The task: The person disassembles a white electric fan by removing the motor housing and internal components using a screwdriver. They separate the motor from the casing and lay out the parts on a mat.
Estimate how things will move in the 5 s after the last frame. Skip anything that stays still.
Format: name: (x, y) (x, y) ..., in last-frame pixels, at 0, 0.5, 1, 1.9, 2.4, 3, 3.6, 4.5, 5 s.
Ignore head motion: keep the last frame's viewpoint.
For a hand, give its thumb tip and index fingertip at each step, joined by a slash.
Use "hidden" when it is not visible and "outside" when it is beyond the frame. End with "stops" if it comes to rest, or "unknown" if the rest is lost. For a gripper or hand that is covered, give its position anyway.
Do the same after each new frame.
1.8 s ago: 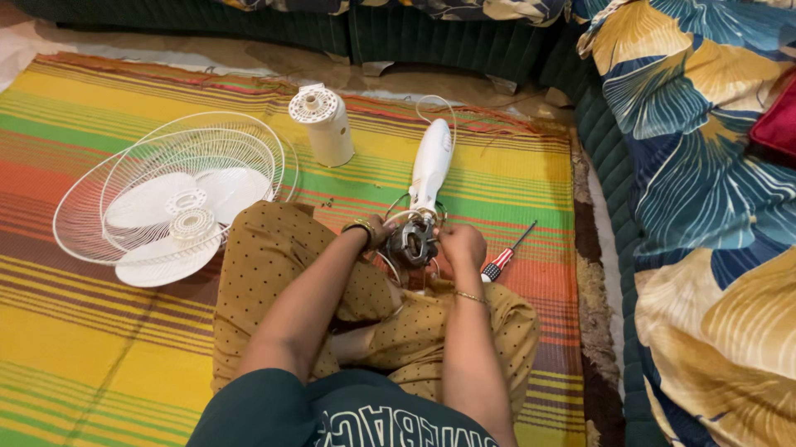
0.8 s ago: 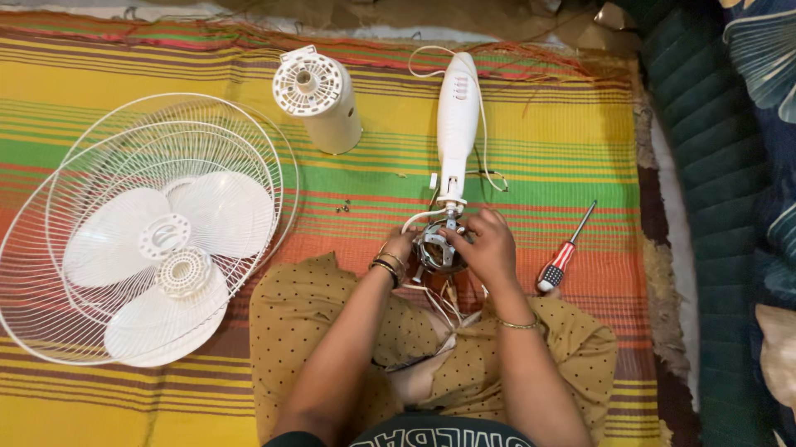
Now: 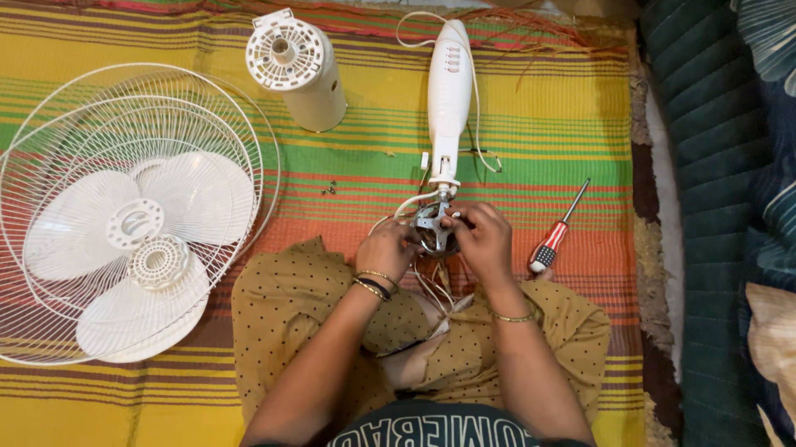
screwdriver with stars-and-stripes handle: (558, 231) (558, 231) (553, 238) (576, 206) (515, 214) (497, 206) stops
metal fan motor with white stand: (444, 161) (437, 173) (431, 181) (424, 175) (428, 174) (430, 173) (419, 171) (426, 171) (427, 169)
left hand: (416, 249)/(414, 240) (412, 242)/(412, 221) (410, 240)/(399, 224) (402, 244)/(397, 223) (399, 246)/(386, 207) (419, 248)/(377, 202) (420, 258)/(371, 202) (418, 252)/(399, 203) (415, 256)/(406, 202)
right hand: (448, 219)/(451, 212) (436, 221)/(446, 216) (513, 249)/(536, 246) (577, 215)/(595, 213) (551, 189)/(551, 196) (429, 256)/(444, 249) (451, 235)/(455, 231) (420, 261)/(435, 212) (432, 257)/(435, 216)

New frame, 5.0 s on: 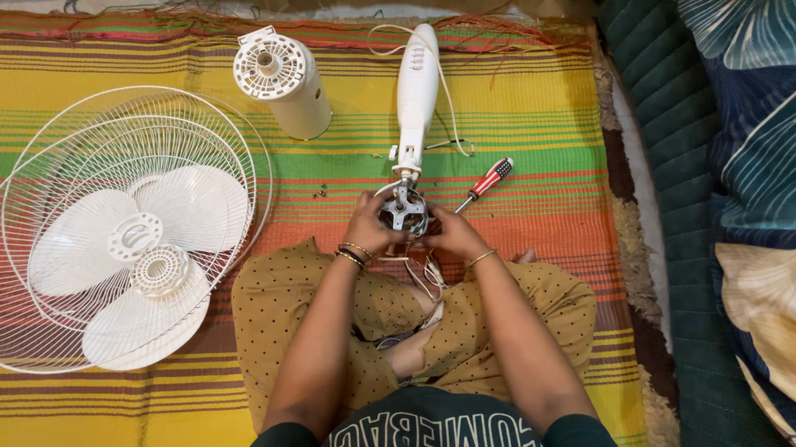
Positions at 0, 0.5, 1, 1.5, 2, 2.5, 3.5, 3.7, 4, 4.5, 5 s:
screwdriver with stars-and-stripes handle: (481, 186) (483, 187) (543, 155) (505, 207) (487, 199) (498, 192) (450, 220) (444, 222) (430, 219) (399, 222) (395, 219)
left hand: (407, 240)/(394, 190) (410, 245)/(392, 181) (408, 242)/(391, 174) (368, 256)/(365, 201) (392, 239)/(390, 188) (436, 246)/(416, 181) (346, 196)/(355, 190) (338, 201)/(351, 195) (324, 200)/(344, 202) (302, 208)/(329, 231) (299, 210)/(326, 235)
right hand: (423, 241)/(423, 202) (471, 190)/(488, 188) (563, 144)/(543, 136) (508, 201)/(509, 199) (480, 204)/(487, 198) (518, 199)/(505, 176) (451, 185)/(436, 182) (444, 189)/(422, 184) (445, 187)/(423, 185) (427, 204)/(430, 188) (432, 202)/(429, 193)

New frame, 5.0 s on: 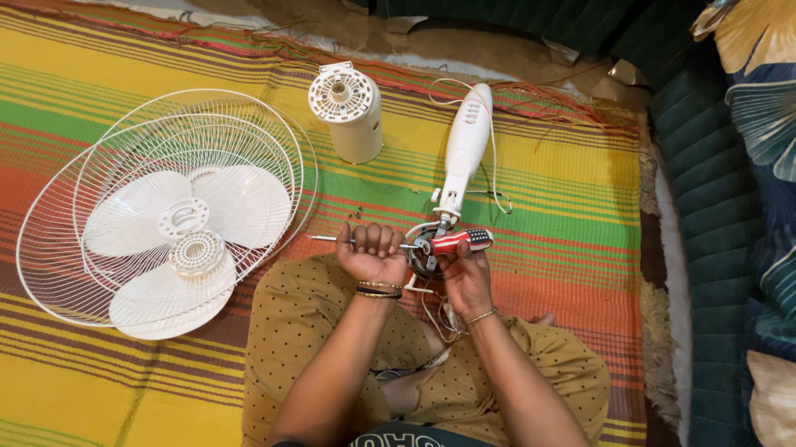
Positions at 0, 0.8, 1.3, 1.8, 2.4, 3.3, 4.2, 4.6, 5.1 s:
screwdriver with stars-and-stripes handle: (429, 246) (425, 243) (431, 242) (438, 247) (470, 246) (498, 241) (486, 235) (492, 237) (474, 254)
left hand: (344, 222)/(361, 251) (349, 223)/(366, 248) (406, 225)/(416, 233) (343, 217)/(362, 243) (461, 293)/(442, 226) (444, 277)/(439, 231) stops
right hand: (464, 243)/(463, 235) (456, 245)/(456, 236) (460, 243)/(450, 237) (461, 244)/(453, 244) (492, 236)/(481, 239) (501, 237)/(502, 232) (480, 246)/(486, 223) (460, 242)/(492, 226) (472, 257)/(481, 244)

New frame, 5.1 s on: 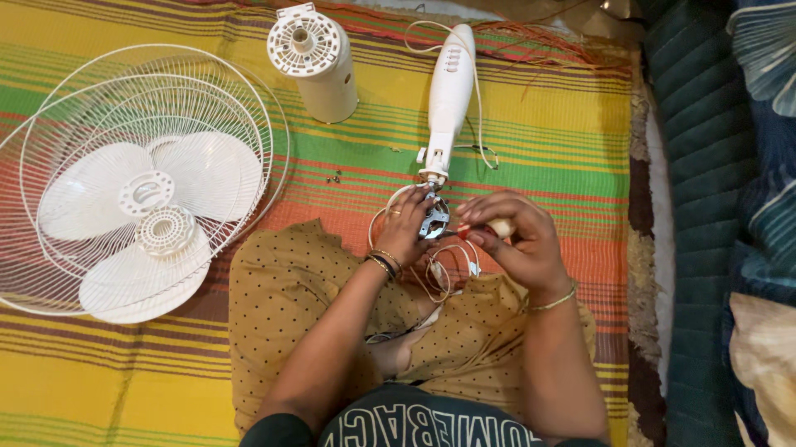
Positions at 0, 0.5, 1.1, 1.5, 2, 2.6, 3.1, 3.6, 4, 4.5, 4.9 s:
screwdriver with stars-and-stripes handle: (470, 230) (461, 231) (440, 223) (448, 227) (455, 234) (550, 176) (535, 200) stops
left hand: (433, 245)/(431, 199) (433, 244)/(428, 196) (430, 243)/(428, 197) (427, 245)/(432, 201) (425, 248)/(430, 200) (425, 249)/(419, 198) (417, 250)/(413, 198) stops
right hand: (467, 232)/(477, 217) (468, 224)/(482, 206) (439, 215)/(446, 196) (436, 218)/(447, 201) (451, 229)/(461, 208) (623, 180)/(622, 176) (509, 196)/(511, 193) (433, 240)/(432, 233) (433, 237)/(437, 231) (433, 240)/(428, 232) (429, 243)/(431, 237)

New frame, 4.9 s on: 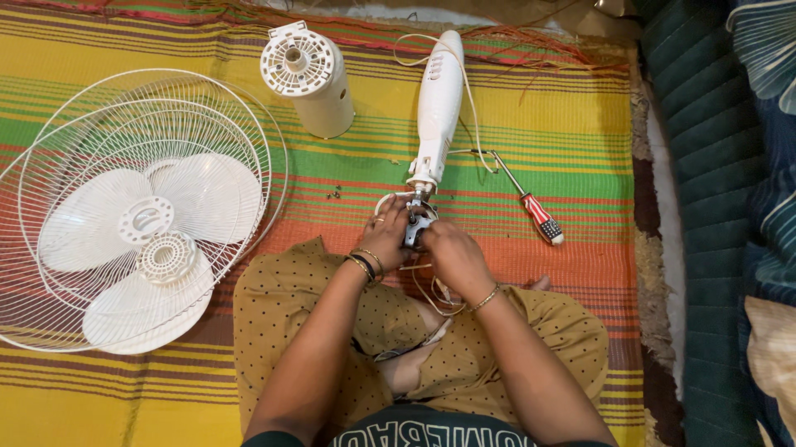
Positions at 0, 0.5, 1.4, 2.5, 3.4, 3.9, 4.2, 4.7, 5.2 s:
left hand: (412, 256)/(411, 207) (416, 255)/(416, 208) (407, 215)/(410, 205) (411, 220)/(414, 208) (389, 231)/(380, 224) (394, 230)/(377, 229) (396, 228)/(376, 234) stops

